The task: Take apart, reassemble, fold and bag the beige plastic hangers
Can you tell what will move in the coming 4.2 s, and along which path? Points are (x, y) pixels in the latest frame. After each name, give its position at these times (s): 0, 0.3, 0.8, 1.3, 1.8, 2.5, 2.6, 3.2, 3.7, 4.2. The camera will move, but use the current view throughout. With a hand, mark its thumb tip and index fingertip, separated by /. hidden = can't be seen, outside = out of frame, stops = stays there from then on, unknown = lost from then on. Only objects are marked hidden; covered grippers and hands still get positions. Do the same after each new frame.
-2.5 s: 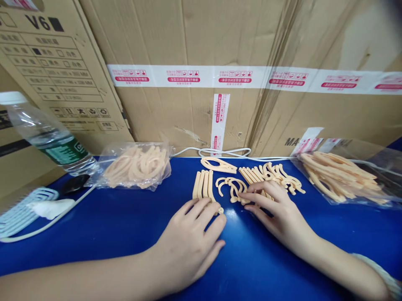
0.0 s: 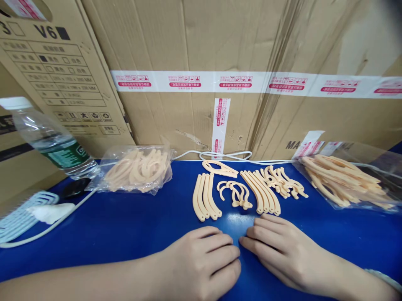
beige slotted hanger arm: (220, 171) (220, 171) (220, 171) (220, 171) (220, 171) (224, 172) (224, 171) (235, 166) (237, 259) (211, 225)
beige hanger end piece: hidden hidden hidden hidden hidden hidden hidden hidden (269, 248) (274, 212)
left hand: (236, 271)/(240, 271) (236, 270)/(241, 269) (235, 267)/(240, 268) (236, 268)/(239, 267) (237, 269)/(242, 269) (228, 183)/(236, 172) (226, 180)/(236, 169) (238, 174)/(241, 168) (258, 271)/(256, 257) (217, 206)/(218, 215)
right hand: (254, 249)/(240, 243) (257, 248)/(240, 243) (256, 248)/(240, 243) (256, 249)/(241, 244) (257, 250)/(241, 245) (259, 257)/(243, 248) (260, 259)/(242, 249) (264, 250)/(246, 246) (256, 265)/(259, 270) (269, 209)/(268, 218)

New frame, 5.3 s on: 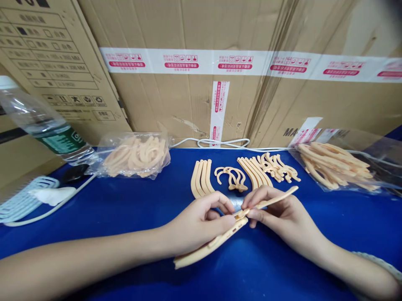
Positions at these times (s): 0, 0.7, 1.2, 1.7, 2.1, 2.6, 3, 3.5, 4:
beige slotted hanger arm: (210, 247) (200, 269) (200, 270) (199, 272) (206, 250) (212, 245) (213, 243) (219, 231) (222, 213)
beige hanger end piece: (271, 201) (297, 252) (303, 268) (315, 271) (295, 144) (297, 165) hidden hidden hidden
beige curved hanger arm: hidden hidden hidden hidden (228, 244) (239, 243) (237, 236) (238, 207) (272, 198)
beige hanger end piece: (226, 232) (224, 252) (224, 251) (228, 257) (215, 216) (218, 210) (219, 208) (221, 201) (218, 191)
beige hanger hook: hidden hidden hidden hidden (218, 247) (228, 244) (230, 241) (232, 232) (233, 209)
left hand: (240, 219)/(234, 219) (237, 226)/(238, 244) (237, 225)/(236, 241) (238, 222)/(239, 243) (240, 201)/(235, 206) (231, 195)/(236, 200) (231, 198)/(238, 192) (232, 192)/(240, 198) (229, 196)/(237, 205)
right hand: (247, 211)/(250, 212) (272, 246)/(240, 235) (256, 239)/(241, 233) (267, 238)/(246, 231) (295, 155)/(287, 146) (295, 163)/(292, 161) (250, 254)/(240, 248) (247, 246)/(241, 248) (251, 221)/(243, 221)

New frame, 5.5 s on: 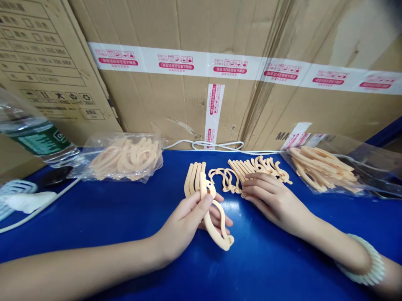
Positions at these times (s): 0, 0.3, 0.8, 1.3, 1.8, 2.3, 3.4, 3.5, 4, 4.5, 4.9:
beige slotted hanger arm: (210, 226) (212, 223) (214, 222) (214, 211) (209, 212) (217, 223) (181, 238) (184, 237) (211, 234) (214, 225) (215, 215)
beige hanger end piece: (208, 191) (214, 192) (222, 191) (232, 196) (262, 233) (266, 258) (280, 165) (275, 168) (277, 168) hidden hidden
beige hanger hook: (222, 217) (224, 215) (232, 210) (229, 223) (215, 247) hidden (209, 243) (212, 242) (239, 223) (231, 205) (257, 216)
left hand: (216, 192)/(223, 203) (225, 211)/(226, 200) (224, 212)/(225, 208) (219, 210)/(227, 205) (216, 214)/(226, 201) (218, 227)/(214, 229) (217, 189)/(216, 205) (217, 187)/(214, 202) (217, 185)/(209, 197) (217, 186)/(209, 195) (206, 183)/(198, 169)
right hand: (249, 196)/(242, 195) (247, 240)/(227, 230) (245, 243)/(223, 235) (253, 219)/(236, 206) (243, 211)/(236, 209) (237, 226)/(224, 244) (282, 165)/(270, 164) (280, 168)/(267, 168) (294, 170)/(271, 166) (248, 247)/(224, 230) (246, 232)/(244, 238)

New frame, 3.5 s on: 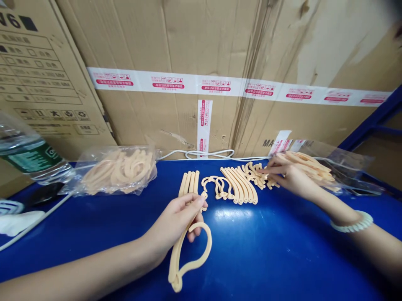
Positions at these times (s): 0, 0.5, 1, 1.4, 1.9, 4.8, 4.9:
beige slotted hanger arm: (178, 245) (203, 241) (205, 233) (206, 222) (198, 237) (166, 224) (167, 226)
beige hanger hook: (205, 247) (228, 224) (220, 209) (245, 217) (239, 231) (212, 189) (212, 189)
left hand: (208, 194)/(207, 209) (208, 192)/(202, 204) (208, 193)/(201, 202) (198, 191)/(191, 178) (225, 249)/(218, 252) (169, 233)/(183, 229) (170, 234)/(183, 230)
right hand: (267, 173)/(256, 174) (279, 174)/(259, 172) (237, 248)/(216, 234) (236, 235)/(236, 241) (238, 247)/(234, 253) (367, 275)/(339, 271) (314, 226)/(300, 229)

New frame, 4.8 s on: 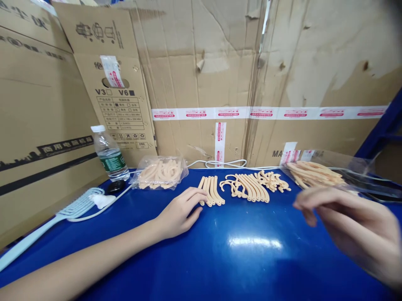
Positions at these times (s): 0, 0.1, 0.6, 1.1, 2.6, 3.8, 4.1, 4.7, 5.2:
beige slotted hanger arm: (202, 189) (202, 190) (201, 188) (201, 188) (201, 188) (201, 188) (199, 191) (194, 191) (198, 204)
beige hanger hook: (229, 184) (229, 184) (229, 184) (231, 181) hidden hidden hidden hidden (236, 177)
left hand: (199, 207)/(209, 204) (200, 208)/(209, 206) (205, 212)/(214, 207) (231, 230)/(231, 199) (226, 214)/(224, 189) (198, 200)/(204, 191) (197, 200)/(203, 195) (197, 194)/(201, 196) (204, 194)/(209, 197)
right hand: (323, 208)/(309, 211) (297, 191)/(288, 194) (266, 190)/(258, 184) (236, 195)/(233, 195) (240, 200)/(241, 180) (249, 197)/(242, 195) (250, 196)/(243, 194) (239, 183)/(234, 183) (236, 176)/(235, 179)

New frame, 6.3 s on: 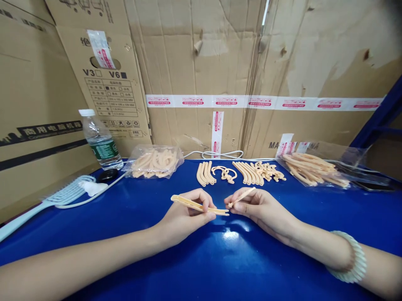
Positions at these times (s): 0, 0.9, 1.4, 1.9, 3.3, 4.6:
beige slotted hanger arm: (199, 207) (202, 221) (202, 201) (202, 186) (199, 172) (199, 173)
beige hanger hook: (242, 197) (234, 193) (234, 181) (230, 168) (217, 165) (218, 170)
beige curved hanger arm: (242, 171) (242, 171) (242, 171) (242, 171) (240, 166) (236, 161)
left hand: (216, 213)/(204, 214) (218, 223)/(210, 230) (218, 205)/(210, 211) (216, 187)/(210, 191) (219, 180)/(217, 181) (219, 186)/(218, 183)
right hand: (233, 208)/(235, 204) (226, 214)/(232, 213) (227, 197)/(234, 199) (225, 179)/(228, 186) (240, 171)/(238, 176) (241, 161)/(243, 157)

